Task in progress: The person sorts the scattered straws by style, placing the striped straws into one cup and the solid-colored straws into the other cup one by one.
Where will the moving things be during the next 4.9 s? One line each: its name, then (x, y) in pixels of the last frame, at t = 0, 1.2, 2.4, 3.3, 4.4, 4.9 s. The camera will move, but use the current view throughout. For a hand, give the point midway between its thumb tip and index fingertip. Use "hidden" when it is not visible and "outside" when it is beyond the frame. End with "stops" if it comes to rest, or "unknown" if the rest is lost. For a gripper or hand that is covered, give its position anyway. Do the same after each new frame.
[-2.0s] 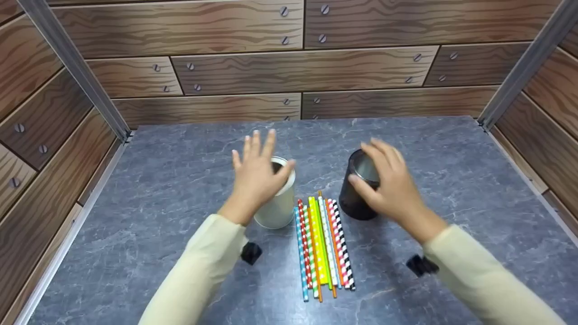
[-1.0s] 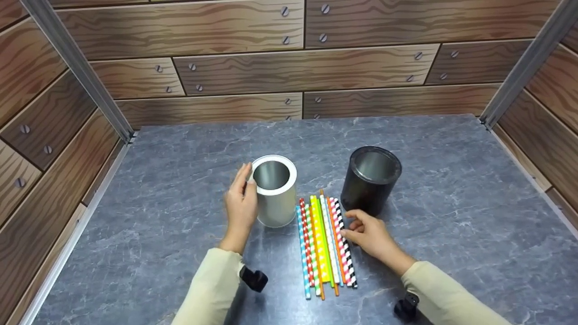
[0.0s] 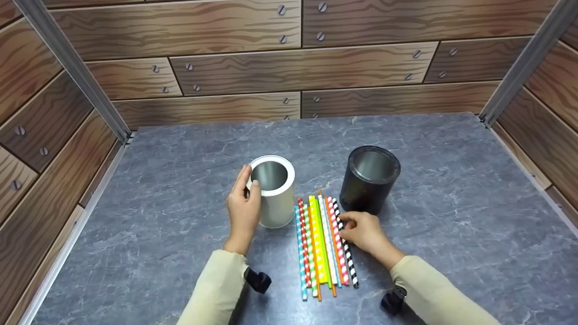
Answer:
black and white striped straw: (345, 242) (340, 229) (314, 130) (281, 144) (267, 166) (269, 166)
right hand: (347, 228) (343, 215) (323, 128) (292, 146) (283, 162) (296, 157)

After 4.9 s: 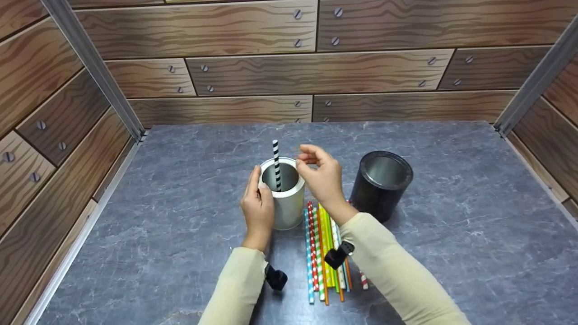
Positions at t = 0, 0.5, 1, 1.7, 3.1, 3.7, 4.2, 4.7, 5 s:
pink and white striped straw: (364, 282) (364, 282) (364, 282) (364, 282) (356, 244) (356, 241) (350, 233) (346, 206) (348, 189)
right hand: (308, 160) (330, 162) (343, 188) (357, 223) (356, 230) (356, 227) (352, 218) (350, 195) (353, 179)

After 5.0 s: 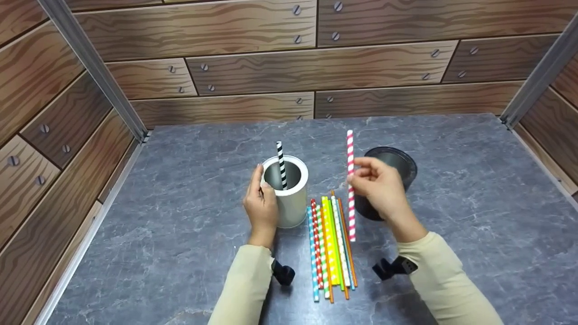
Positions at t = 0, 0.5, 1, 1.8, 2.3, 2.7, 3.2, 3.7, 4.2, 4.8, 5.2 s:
pink and white striped straw: (351, 186) (343, 156) (334, 137) (308, 146) (305, 151) (304, 153) (278, 166) stops
right hand: (356, 175) (351, 148) (343, 137) (318, 148) (313, 158) (313, 160) (315, 160) (324, 168) (331, 183) (341, 205) (343, 218)

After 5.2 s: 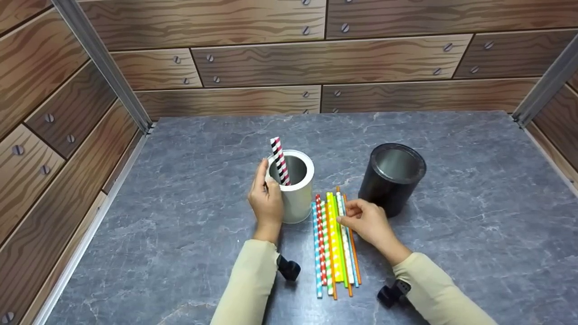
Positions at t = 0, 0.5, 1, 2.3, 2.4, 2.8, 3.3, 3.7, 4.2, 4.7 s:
white straw with pale pattern: (345, 238) (344, 238) (345, 237) (351, 235) (351, 234) (351, 232) (349, 228) (349, 223) (348, 212) (353, 188)
solid blue straw: (350, 244) (350, 244) (350, 244) (355, 246) (353, 242) (352, 240) (375, 239) stops
right hand: (348, 214) (347, 220) (345, 220) (354, 218) (354, 217) (354, 214) (354, 210) (352, 205) (352, 194) (361, 173)

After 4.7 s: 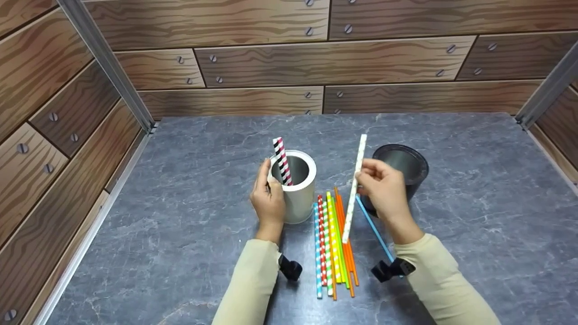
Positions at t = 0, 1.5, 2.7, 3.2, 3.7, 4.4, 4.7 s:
white straw with pale pattern: (355, 189) (344, 143) (305, 175) stops
right hand: (363, 173) (355, 142) (330, 165) (337, 175) (338, 194) (336, 215) (336, 218)

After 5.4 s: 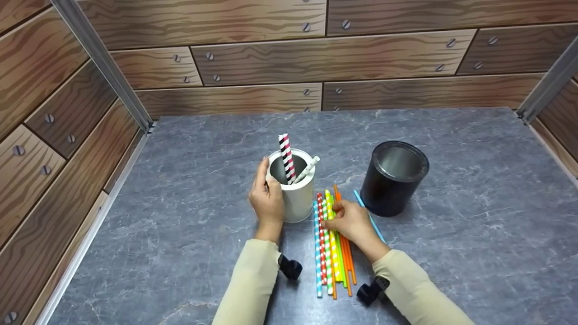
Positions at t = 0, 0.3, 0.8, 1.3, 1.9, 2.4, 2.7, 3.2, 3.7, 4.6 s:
yellow and white striped straw: (333, 236) (333, 234) (337, 233) (338, 232) (341, 227) (341, 220) (340, 215) (339, 196) (342, 174) (347, 143)
right hand: (334, 218) (337, 216) (339, 217) (341, 216) (347, 210) (347, 203) (347, 199) (349, 182) (356, 164) (364, 141)

